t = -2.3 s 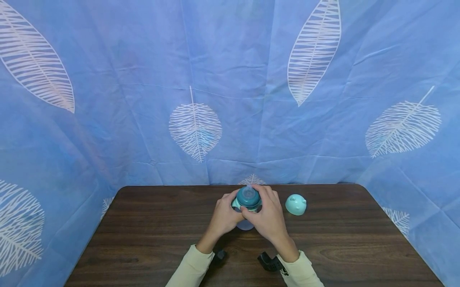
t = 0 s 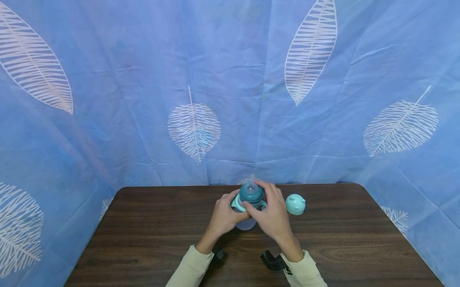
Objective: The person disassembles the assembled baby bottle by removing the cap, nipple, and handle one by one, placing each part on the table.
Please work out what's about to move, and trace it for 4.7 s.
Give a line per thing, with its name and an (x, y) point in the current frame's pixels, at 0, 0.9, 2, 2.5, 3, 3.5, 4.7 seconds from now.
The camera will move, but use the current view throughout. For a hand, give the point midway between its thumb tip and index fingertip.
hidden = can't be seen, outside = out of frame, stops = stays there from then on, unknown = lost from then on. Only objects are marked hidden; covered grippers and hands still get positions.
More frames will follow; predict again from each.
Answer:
dark teal bottle collar with clear nipple: (251, 191) (256, 189) (268, 187) (273, 187) (275, 188) (275, 191) (272, 199)
right hand: (255, 192) (260, 189) (272, 187) (277, 187) (280, 188) (281, 192) (278, 200)

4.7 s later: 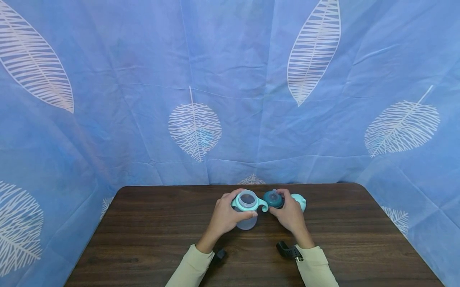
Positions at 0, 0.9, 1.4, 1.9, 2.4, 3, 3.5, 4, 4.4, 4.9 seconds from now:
right hand: (279, 199) (277, 203) (276, 206) (277, 207) (277, 206) (277, 203) (265, 203) stops

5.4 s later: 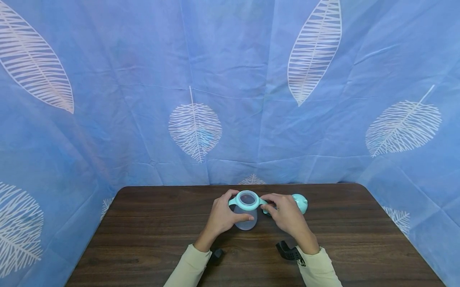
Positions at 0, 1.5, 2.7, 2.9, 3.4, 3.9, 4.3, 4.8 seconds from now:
mint green bottle handle ring: (247, 200) (249, 197) (257, 189) (260, 187) (271, 183) (282, 179) (292, 177) (299, 177)
right hand: (265, 203) (267, 201) (275, 196) (278, 194) (289, 192) (299, 191) (306, 191) (312, 193)

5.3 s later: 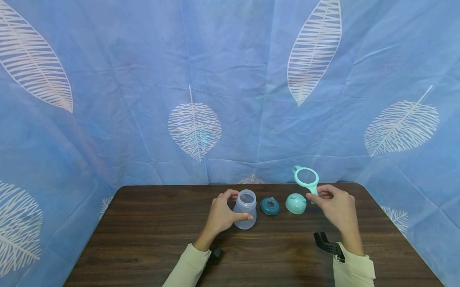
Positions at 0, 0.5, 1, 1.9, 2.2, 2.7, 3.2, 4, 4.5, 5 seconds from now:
mint green bottle handle ring: (306, 177) (312, 180) (315, 184) (319, 193) (318, 196) (318, 199) (318, 201) stops
right hand: (316, 194) (320, 196) (322, 199) (326, 206) (326, 209) (324, 215) (322, 218) (322, 219) (325, 214) (317, 201)

